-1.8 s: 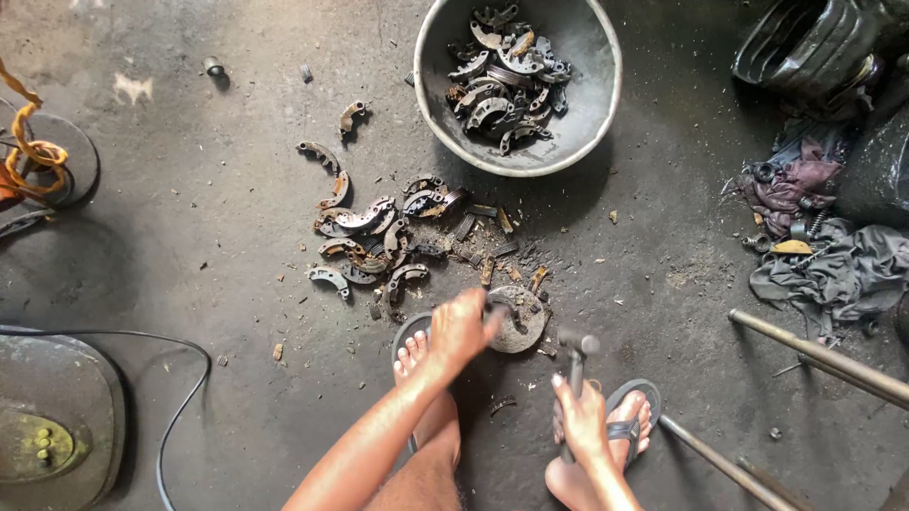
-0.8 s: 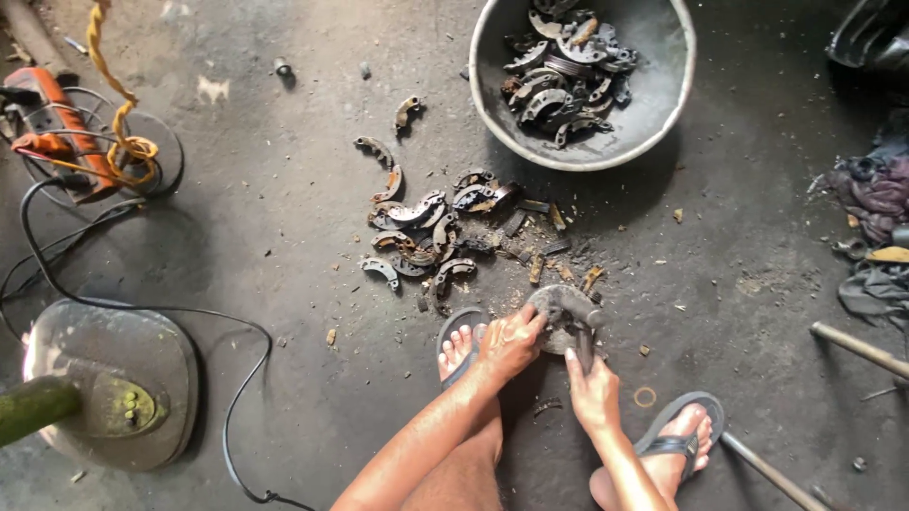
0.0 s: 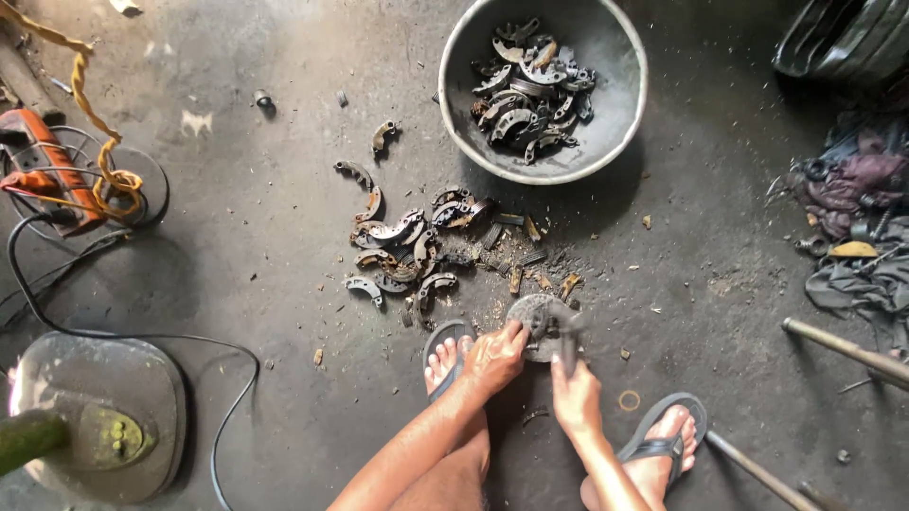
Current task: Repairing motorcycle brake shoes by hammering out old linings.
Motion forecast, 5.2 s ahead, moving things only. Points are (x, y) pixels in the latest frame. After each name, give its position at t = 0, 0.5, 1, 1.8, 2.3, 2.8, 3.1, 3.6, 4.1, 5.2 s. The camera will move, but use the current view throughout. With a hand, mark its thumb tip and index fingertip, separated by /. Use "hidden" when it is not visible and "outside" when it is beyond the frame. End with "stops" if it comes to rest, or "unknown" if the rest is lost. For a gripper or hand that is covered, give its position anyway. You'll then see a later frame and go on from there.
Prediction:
metal hammer: (567, 345) (578, 349) (556, 351) (570, 355) (552, 351) (560, 362) (580, 362) (567, 354) (551, 332) (583, 336)
left hand: (515, 349)/(524, 331) (513, 349)/(520, 333) (510, 347)/(515, 332) (508, 349)/(519, 324) (515, 346)/(517, 321) (518, 345)/(518, 322) (519, 348)/(520, 325) (506, 322)/(498, 307) stops
right hand: (557, 358)/(564, 367) (560, 366)/(557, 382) (543, 369)/(546, 387) (551, 367)/(551, 386) (536, 368)/(538, 385) (539, 372)/(535, 396) (558, 378)/(557, 394) (553, 377)/(560, 391) (544, 356)/(556, 360) (575, 359)/(587, 369)

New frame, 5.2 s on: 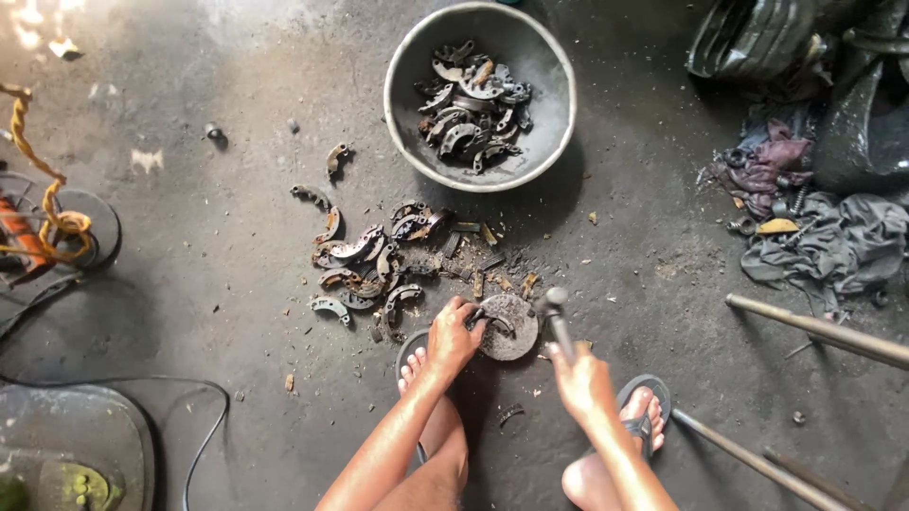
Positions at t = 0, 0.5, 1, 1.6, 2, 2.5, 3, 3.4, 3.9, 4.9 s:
metal hammer: (560, 325) (567, 294) (573, 286) (593, 296) (603, 296) (604, 297) (601, 296) (581, 319) (582, 309) (588, 313)
short steel chisel: hidden (413, 312) (462, 302) (475, 302) (526, 283) (529, 291) (538, 300) (523, 307) (527, 307) (536, 299)
left hand: (483, 320)/(479, 307) (421, 316)/(406, 310) (474, 308)/(465, 299) (484, 300)/(475, 296) (530, 289)/(536, 276) (530, 299)/(536, 283) (522, 313)/(546, 289) (512, 319)/(527, 295) (511, 320)/(525, 302) (521, 308)/(542, 288)
right hand: (554, 347)/(568, 357) (570, 311)/(580, 316) (577, 303)/(585, 309) (597, 312)/(610, 326) (602, 312)/(616, 329) (603, 311)/(617, 327) (602, 312)/(615, 327) (581, 334)/(588, 327) (583, 330)/(593, 330) (591, 337)/(596, 337)

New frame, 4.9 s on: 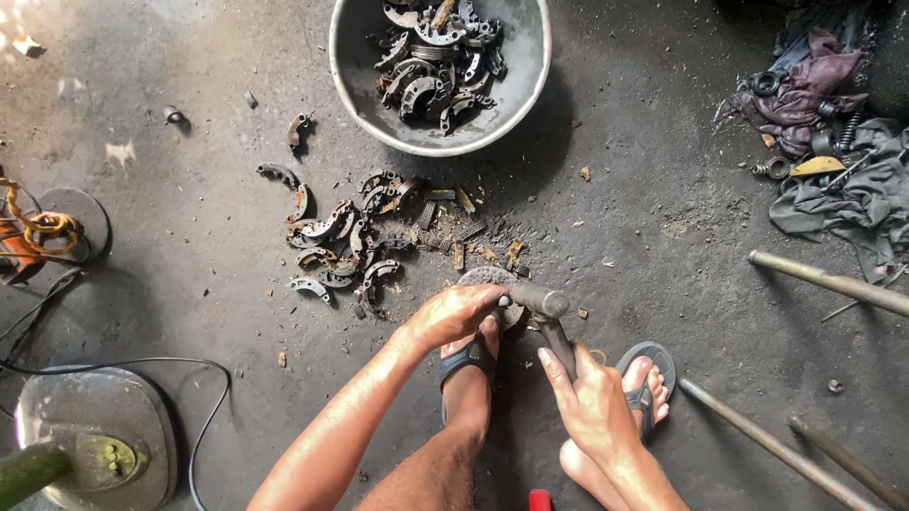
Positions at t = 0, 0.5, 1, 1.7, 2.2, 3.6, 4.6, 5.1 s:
metal hammer: (550, 325) (560, 317) (551, 299) (571, 284) (534, 313) (559, 267) (546, 319) (537, 341)
short steel chisel: (500, 302) (506, 288) (500, 275) (496, 281) (497, 289) (503, 280) (499, 296) (497, 303)
left hand: (485, 312)/(505, 291) (491, 307)/(512, 278) (496, 290)/(497, 283) (494, 293)/(499, 281) (489, 308)/(508, 286) (505, 294)/(502, 279) (497, 308)/(503, 290) (493, 313)/(494, 301)
right hand: (546, 357)/(561, 352) (549, 343)/(561, 332) (550, 325)/(565, 336) (561, 317)/(574, 327) (531, 339)/(553, 347) (546, 298)/(554, 311) (539, 349)/(551, 372) (532, 362)/(539, 373)

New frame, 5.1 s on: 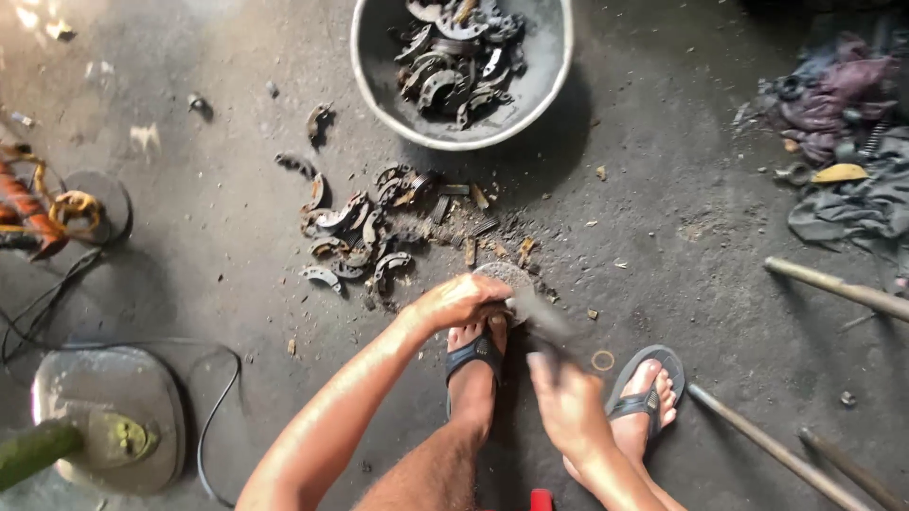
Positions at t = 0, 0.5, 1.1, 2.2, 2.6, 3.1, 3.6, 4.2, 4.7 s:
metal hammer: (544, 341) (547, 365) (564, 351) (526, 325) (532, 293) (517, 311) (499, 311) (510, 302) (521, 302)
short steel chisel: (506, 302) (505, 308) (475, 283) (486, 296) (461, 282) (471, 287) (469, 297) (476, 298) (450, 287)
left hand: (501, 312)/(503, 300) (483, 313)/(510, 295) (476, 294)/(486, 283) (485, 305)/(498, 283) (473, 289)/(471, 281) (479, 295)/(478, 275) (477, 305)/(480, 293) (478, 306)/(478, 298) (463, 292)/(470, 286)
right hand: (538, 362)/(545, 373) (529, 382)/(544, 382) (548, 372)/(560, 367) (523, 357)/(538, 366) (525, 325)/(549, 337) (511, 339)/(525, 332) (501, 341)/(527, 347) (508, 333)/(529, 334) (512, 335)/(527, 328)

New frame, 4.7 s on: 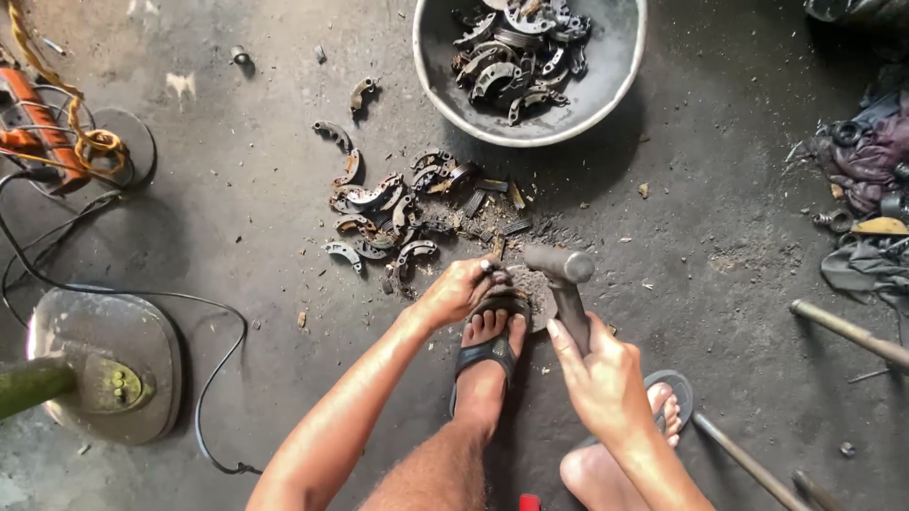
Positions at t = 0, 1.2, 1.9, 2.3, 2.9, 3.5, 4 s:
metal hammer: (567, 295) (551, 277) (590, 219) (599, 237) (592, 260) (605, 272) (653, 228)
short steel chisel: (483, 270) (518, 269) (521, 260) (523, 262) (530, 266) (545, 280) (546, 264)
left hand: (497, 277)/(503, 272) (524, 276)/(523, 273) (526, 272)/(533, 270) (530, 272)/(527, 273) (540, 274)/(543, 272) (549, 293)/(540, 287) (550, 279)/(549, 276)
right hand: (555, 327)/(567, 322) (551, 309)/(574, 321) (565, 254)/(577, 274) (571, 268)/(581, 281) (580, 296)/(593, 323) (591, 306)/(602, 333) (630, 268)/(629, 298)

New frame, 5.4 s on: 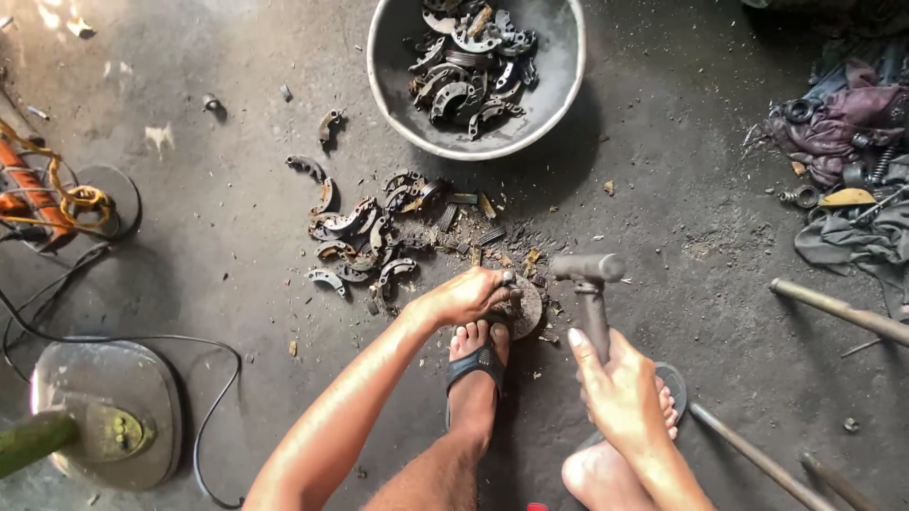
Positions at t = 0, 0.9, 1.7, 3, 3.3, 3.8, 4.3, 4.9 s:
metal hammer: (591, 299) (547, 290) (560, 266) (530, 281) (518, 292) (533, 291) (522, 284) (523, 275)
short steel chisel: (506, 280) (504, 283) (489, 273) stops
left hand: (514, 293)/(501, 289) (508, 295)/(501, 292) (496, 282)/(489, 281) stops
right hand: (574, 339)/(580, 360) (542, 321)/(559, 319) (548, 307)/(564, 325) (523, 308)/(534, 309) (514, 317)/(536, 319) (532, 326)/(546, 327) (522, 317)/(540, 322) (526, 310)/(547, 329)

